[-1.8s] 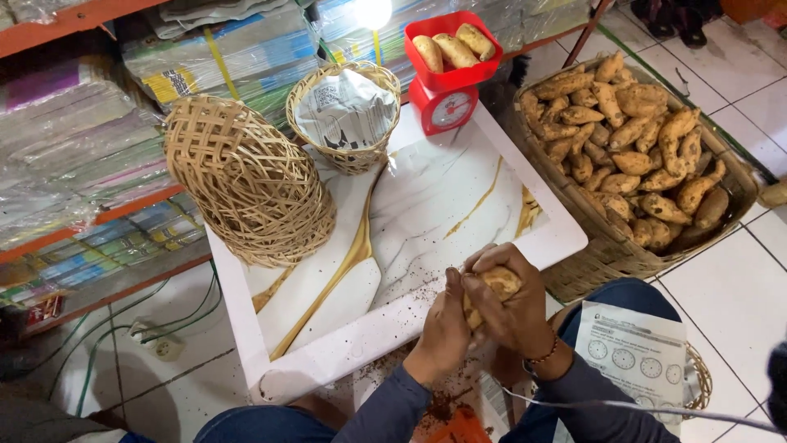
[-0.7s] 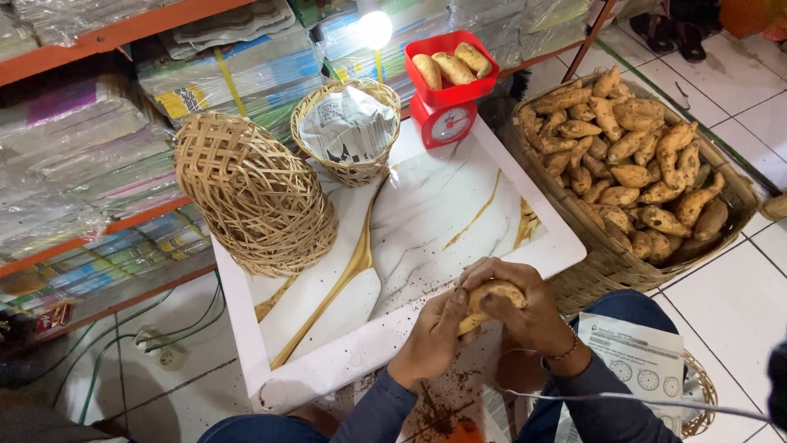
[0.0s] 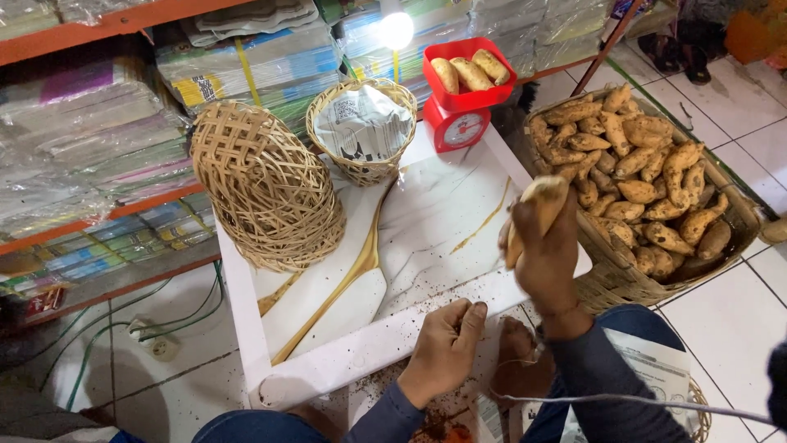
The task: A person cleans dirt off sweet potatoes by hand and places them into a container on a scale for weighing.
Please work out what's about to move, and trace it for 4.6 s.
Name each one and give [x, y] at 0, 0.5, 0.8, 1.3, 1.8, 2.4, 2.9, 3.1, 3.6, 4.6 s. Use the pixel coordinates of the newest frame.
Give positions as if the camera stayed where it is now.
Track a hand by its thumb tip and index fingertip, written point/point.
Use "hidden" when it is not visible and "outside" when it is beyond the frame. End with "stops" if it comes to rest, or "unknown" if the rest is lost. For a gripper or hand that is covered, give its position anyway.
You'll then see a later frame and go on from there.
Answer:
long pale sweet potato: [531, 215] [490, 40] [463, 52] [460, 67] [461, 67] [463, 58] [462, 65] [461, 62] [473, 61] [457, 50]
left hand: [482, 309]/[475, 337] [457, 334]/[436, 307] [450, 346]/[433, 321] [448, 346]/[434, 322] [447, 344]/[433, 321] stops
right hand: [521, 202]/[527, 191] [487, 39]/[501, 21] [453, 62]/[474, 45] [461, 51]/[476, 61] [455, 71]/[472, 58] [459, 65]/[472, 50] [454, 61]/[470, 56] [453, 63]/[471, 56] [489, 76]/[473, 54] [468, 63]/[456, 44]

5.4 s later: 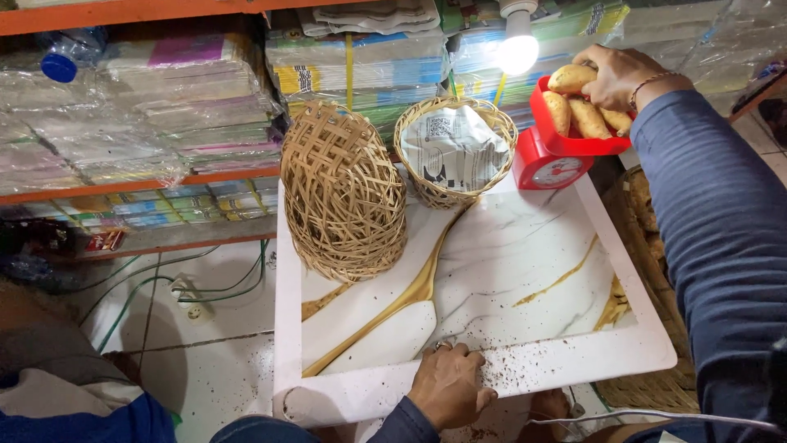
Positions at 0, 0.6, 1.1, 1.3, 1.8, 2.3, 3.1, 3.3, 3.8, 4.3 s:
tapered sweet potato with dirt spots: hidden hidden hidden hidden hidden hidden [665, 313] [598, 381] [575, 390] [585, 392]
left hand: [490, 391]/[474, 366] [487, 388]/[472, 364] [475, 387]/[462, 367] [477, 380]/[464, 365] [479, 376]/[467, 366] [483, 371]/[473, 372] [571, 401]/[556, 353] [602, 417]/[604, 365] [573, 425]/[580, 370] [580, 425]/[574, 362]
right hand: [597, 89]/[580, 66] [595, 93]/[595, 47] outside [772, 316]/[770, 297] [674, 278]/[698, 244] [665, 261]/[692, 286] [717, 297]/[683, 307] [607, 382]/[582, 375] [593, 361]/[580, 348] [630, 350]/[593, 362]

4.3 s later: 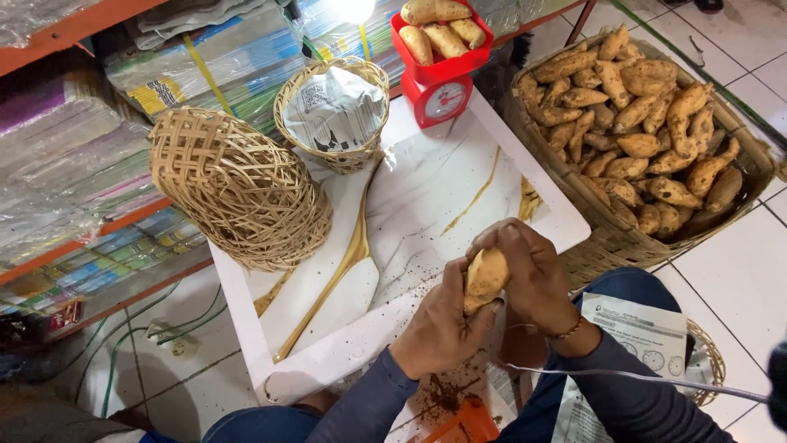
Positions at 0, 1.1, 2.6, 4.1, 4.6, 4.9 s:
tapered sweet potato with dirt spots: [486, 278] [475, 270] [479, 278] [474, 271] [468, 276] [469, 275]
left hand: [490, 306]/[473, 257] [474, 293]/[490, 294] [449, 259]/[487, 304] [461, 270]/[486, 260] [457, 277]/[483, 267] [460, 281]/[483, 268]
right hand: [508, 229]/[485, 251] [477, 277]/[466, 228] [515, 245]/[462, 237] [494, 238]/[461, 232] [478, 251]/[449, 241] [483, 248]/[453, 240]

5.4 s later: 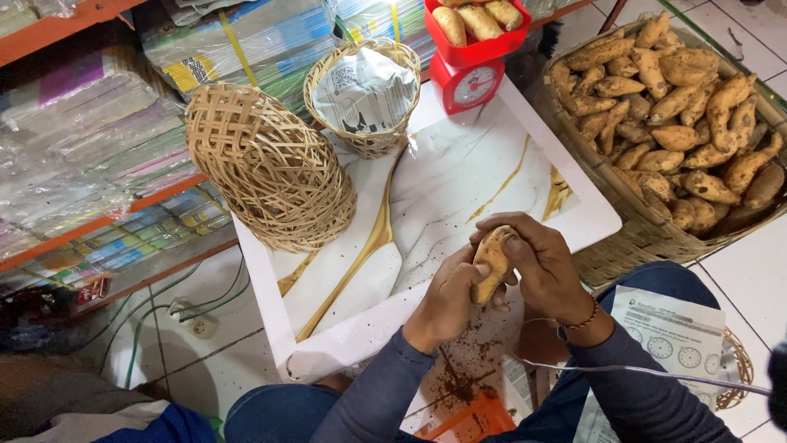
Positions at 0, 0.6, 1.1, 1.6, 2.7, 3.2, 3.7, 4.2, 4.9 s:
left hand: [483, 268]/[506, 257] [476, 262]/[498, 254] [473, 258]/[495, 246] [470, 261]/[494, 236] [478, 258]/[507, 248] [471, 266]/[502, 249] [477, 269]/[503, 250] [468, 270]/[498, 239] [477, 276]/[506, 246]
right hand: [505, 239]/[481, 225] [505, 249]/[474, 238] [509, 254]/[474, 229] [492, 265]/[473, 229] [470, 286]/[477, 235] [472, 288]/[476, 236] [474, 288]/[480, 238] [472, 287]/[475, 241] [476, 291]/[481, 240]

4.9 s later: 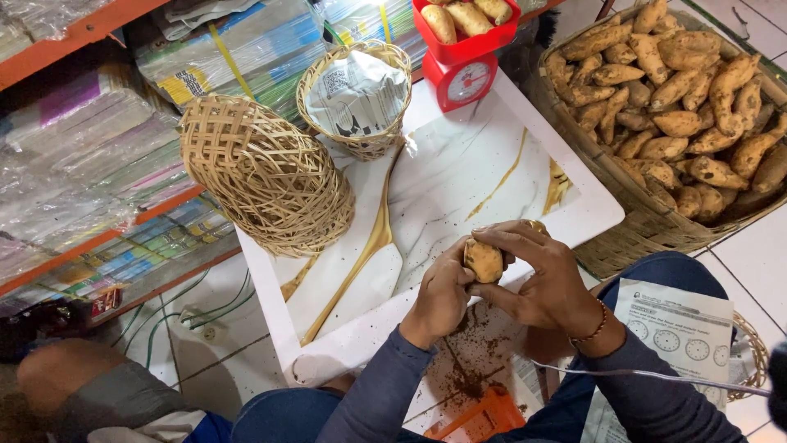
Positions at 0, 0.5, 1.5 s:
tapered sweet potato with dirt spots: [483, 261] [487, 260] [511, 259]
left hand: [471, 274]/[500, 242] [465, 258]/[504, 229] [484, 267]/[484, 247]
right hand: [472, 289]/[475, 238] [475, 289]/[479, 232] [507, 286]/[491, 238]

